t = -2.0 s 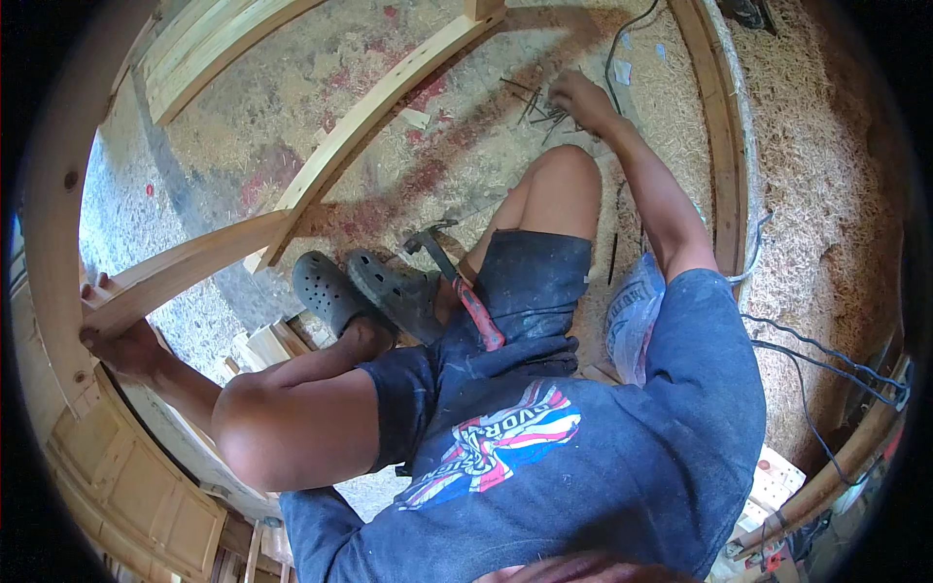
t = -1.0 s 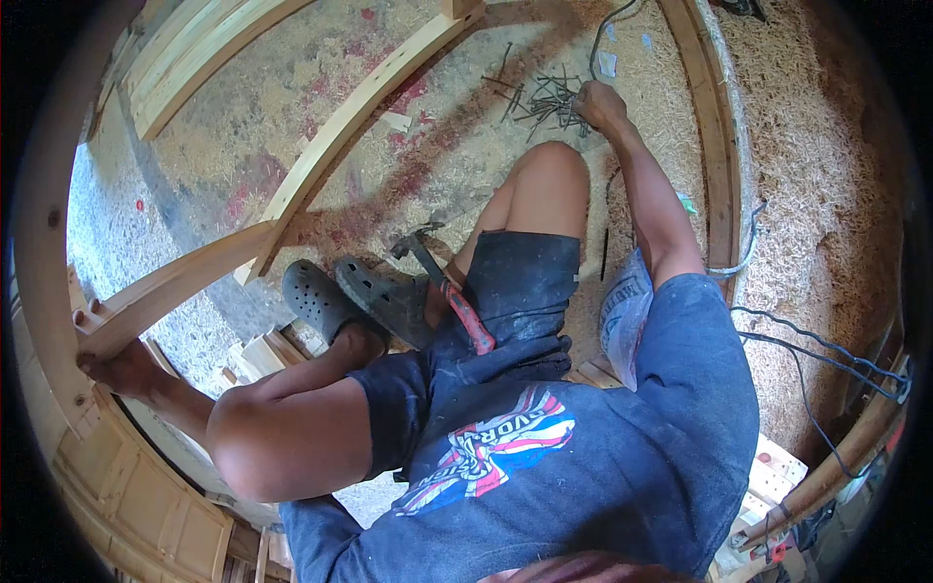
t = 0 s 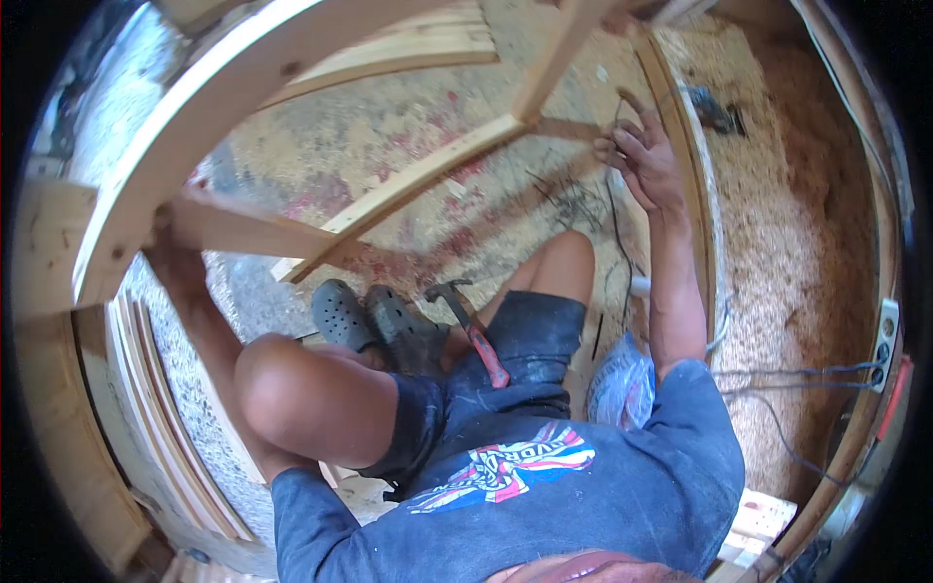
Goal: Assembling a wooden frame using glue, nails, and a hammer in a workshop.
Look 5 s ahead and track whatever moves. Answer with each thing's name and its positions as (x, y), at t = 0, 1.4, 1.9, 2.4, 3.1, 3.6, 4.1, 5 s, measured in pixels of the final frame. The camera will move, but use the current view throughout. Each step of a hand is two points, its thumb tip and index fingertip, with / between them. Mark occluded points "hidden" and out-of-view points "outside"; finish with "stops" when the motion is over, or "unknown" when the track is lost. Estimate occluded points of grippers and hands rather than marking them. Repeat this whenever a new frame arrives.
claw hammer with red grip: (469, 326) (469, 326) (469, 326) (469, 326) (469, 326) (469, 326) (469, 326) (479, 267)
long steel nail: hidden (78, 311) hidden hidden (94, 226) (101, 209) (86, 224) (73, 222)
left hand: (159, 216)/(152, 187) (227, 195)/(200, 165) (214, 183)/(189, 158) (217, 185)/(192, 161) (217, 181)/(188, 158) (220, 179)/(194, 156) (212, 167)/(196, 143) (158, 168)/(167, 150)
right hand: (613, 135)/(610, 101) (87, 204)/(70, 185) (98, 150)/(81, 138) (148, 160)/(160, 139) (135, 129)/(147, 128) (136, 132)/(138, 113) (116, 167)/(100, 127) (481, 277)/(482, 263)

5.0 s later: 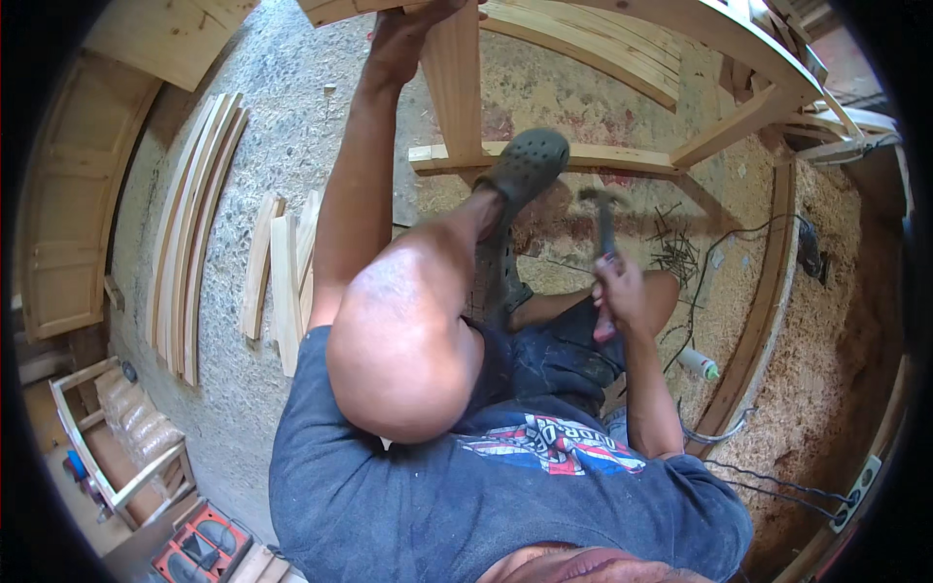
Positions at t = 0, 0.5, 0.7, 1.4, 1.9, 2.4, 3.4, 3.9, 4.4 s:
claw hammer with red grip: (606, 254) (521, 134) (550, 116) (486, 66) outside hidden hidden outside outside
left hand: outside (475, 24)/(469, 4) (484, 25)/(471, 3) (482, 32)/(461, 3) (484, 32)/(466, 4) (490, 30)/(472, 2) (504, 25)/outside (483, 33)/(464, 6) (485, 43)/(468, 17)
right hand: (600, 264)/(603, 256) (540, 153)/(545, 129) (568, 144)/(572, 122) (638, 146)/(626, 92) outside unknown

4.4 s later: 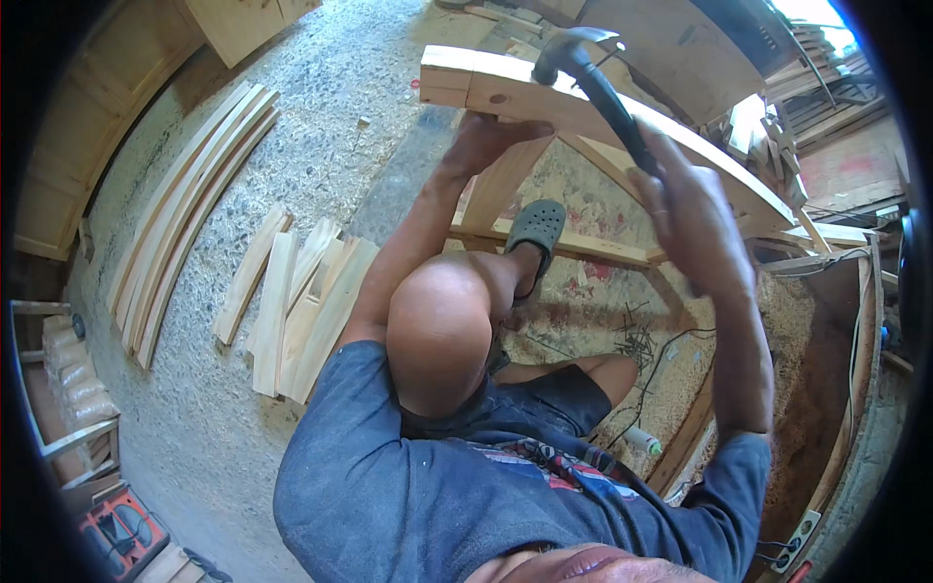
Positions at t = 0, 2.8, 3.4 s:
claw hammer with red grip: (627, 134) (785, 202) (726, 240)
left hand: (548, 139)/(537, 106) (540, 127)/(512, 71) (540, 121)/(518, 65)
right hand: (648, 174)/(638, 120) (784, 175)/(784, 140) (713, 257)/(712, 212)

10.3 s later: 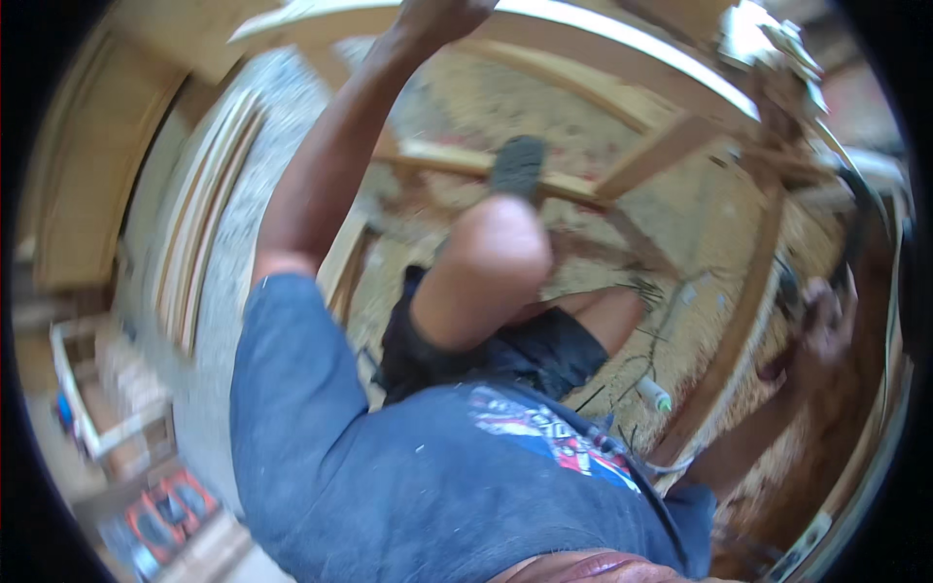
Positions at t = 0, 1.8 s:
left hand: outside (685, 73)/(677, 66)

